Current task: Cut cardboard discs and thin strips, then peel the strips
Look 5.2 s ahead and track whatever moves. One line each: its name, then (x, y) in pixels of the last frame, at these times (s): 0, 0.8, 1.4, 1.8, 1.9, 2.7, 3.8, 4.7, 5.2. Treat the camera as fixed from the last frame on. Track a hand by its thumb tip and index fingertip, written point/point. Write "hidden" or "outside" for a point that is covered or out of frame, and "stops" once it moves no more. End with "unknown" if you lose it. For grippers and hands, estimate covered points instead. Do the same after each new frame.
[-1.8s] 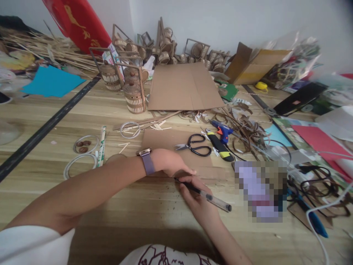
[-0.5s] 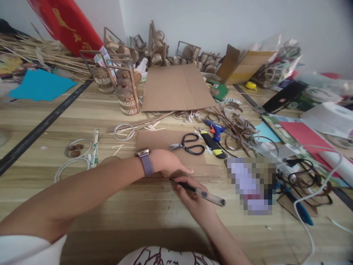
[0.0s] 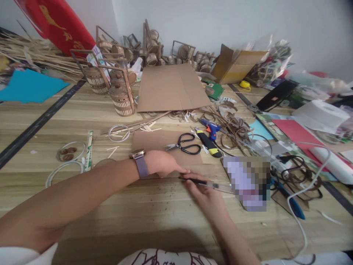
black and clear pen: (207, 185) (217, 185) (216, 183) (229, 193) (211, 186) (255, 190) (207, 189) (153, 193) (147, 191)
long cardboard strip: (179, 170) (177, 169) (176, 168) (178, 169) (178, 168) (179, 169) (178, 169) (167, 173) (166, 173)
left hand: (163, 170)/(189, 173) (162, 172)/(190, 173) (161, 172)/(189, 172) (160, 172)/(189, 173) (161, 172)/(189, 171) (163, 170)/(192, 174) (160, 171)/(185, 174) (141, 172)/(165, 175) (143, 169)/(164, 175)
right hand: (188, 180)/(184, 178) (212, 177)/(202, 176) (211, 177)/(201, 175) (205, 179)/(196, 172) (191, 181)/(186, 180) (229, 178)/(226, 180) (199, 177)/(193, 168) (138, 187)/(132, 186) (134, 185)/(128, 186)

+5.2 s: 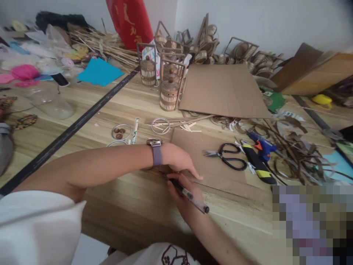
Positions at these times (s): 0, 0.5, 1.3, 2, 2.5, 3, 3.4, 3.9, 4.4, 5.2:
black and clear pen: (186, 193) (196, 196) (204, 201) (186, 192) (239, 207) (279, 185) (221, 139) (226, 127) stops
long cardboard strip: (204, 180) (206, 180) (205, 180) (207, 180) (209, 180) (210, 180) (214, 184) (217, 172) (215, 158) (214, 157)
black-handled scissors: (224, 156) (224, 156) (224, 156) (224, 156) (224, 156) (224, 156) (224, 156) (225, 151) (225, 143) (225, 143)
black and yellow utility knife: (256, 162) (256, 162) (256, 162) (256, 162) (256, 162) (256, 162) (256, 162) (254, 158) (252, 154) (225, 211)
left hand: (179, 167)/(200, 181) (176, 169)/(201, 180) (175, 172)/(201, 179) (178, 167)/(199, 181) (174, 173)/(201, 180) (174, 172)/(200, 179) (191, 179)/(201, 176) (194, 171)/(200, 171) (198, 162)/(199, 161) (233, 203)/(219, 188)
right hand: (172, 181)/(165, 179) (177, 182)/(172, 181) (180, 188)/(176, 185) (171, 182)/(166, 180) (205, 191)/(202, 192) (260, 180)/(258, 173) (223, 146)/(225, 141) (223, 154)/(223, 146) (245, 156)/(249, 152) (231, 219)/(237, 195)

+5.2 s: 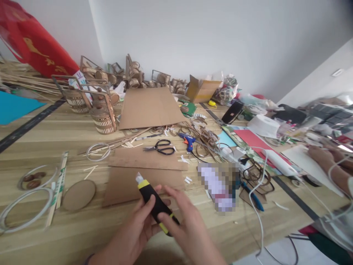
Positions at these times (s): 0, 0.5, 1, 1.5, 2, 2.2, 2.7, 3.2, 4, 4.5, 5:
small rectangular cardboard sheet: (146, 174) (146, 174) (146, 174) (146, 174) (146, 174) (146, 174) (148, 173) (147, 174) (148, 173) (147, 182) (148, 186)
black and yellow utility knife: (155, 205) (148, 214) (145, 210) (144, 209) (167, 195) (192, 183) (192, 177) (191, 178) (196, 181) (198, 197) (187, 207)
smartphone with lit screen: (216, 187) (215, 183) (213, 166) stops
left hand: (157, 194)/(160, 187) (147, 200)/(152, 195) (143, 198)/(149, 193) (143, 198)/(149, 192) (160, 226)/(164, 210) (146, 218)/(150, 209) (117, 205)/(118, 195) (119, 207)/(118, 197) (112, 205)/(115, 199) (107, 226)/(111, 214) (119, 213)/(123, 202)
right hand: (166, 209)/(165, 186) (207, 182)/(220, 171) (208, 165)/(218, 159) (207, 168)/(216, 161) (166, 201)/(163, 195) (188, 184)/(186, 184) (187, 182)/(186, 182) (187, 184)/(185, 184) (188, 182)/(188, 182) (188, 196)/(188, 199) (182, 199)/(180, 203)

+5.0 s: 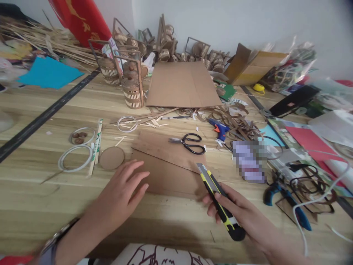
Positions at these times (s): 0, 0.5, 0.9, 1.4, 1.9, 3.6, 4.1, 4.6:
black and yellow utility knife: (219, 200) (196, 189) (199, 178) (194, 188) (186, 193) hidden hidden (204, 192)
left hand: (144, 183)/(148, 175) (174, 169)/(178, 154) (169, 146)/(174, 132) (178, 169)/(182, 152) (178, 173)/(183, 157) unknown
right hand: (212, 190)/(205, 192) (188, 190)/(187, 190) (186, 178)/(183, 175) (182, 187)/(178, 179) (175, 190)/(177, 186) unknown

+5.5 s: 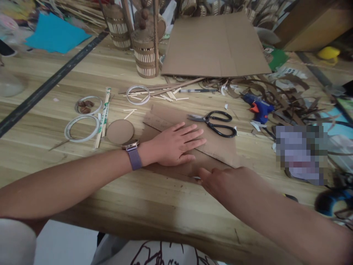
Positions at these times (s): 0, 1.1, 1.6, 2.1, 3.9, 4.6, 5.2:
black and yellow utility knife: (238, 188) hidden (261, 196) (273, 201) (296, 199) (223, 184) (223, 185)

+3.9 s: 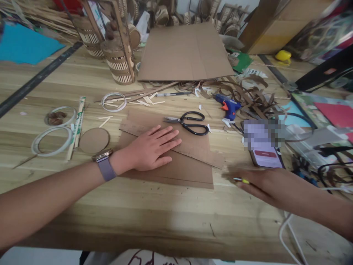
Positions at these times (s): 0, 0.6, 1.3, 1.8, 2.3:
black and yellow utility knife: (260, 185) (198, 180) (198, 181) (206, 181) (219, 183)
right hand: (234, 179)/(236, 182) (179, 177)/(183, 178) (184, 177)/(178, 178) (192, 177)/(185, 179) (205, 178)/(197, 181)

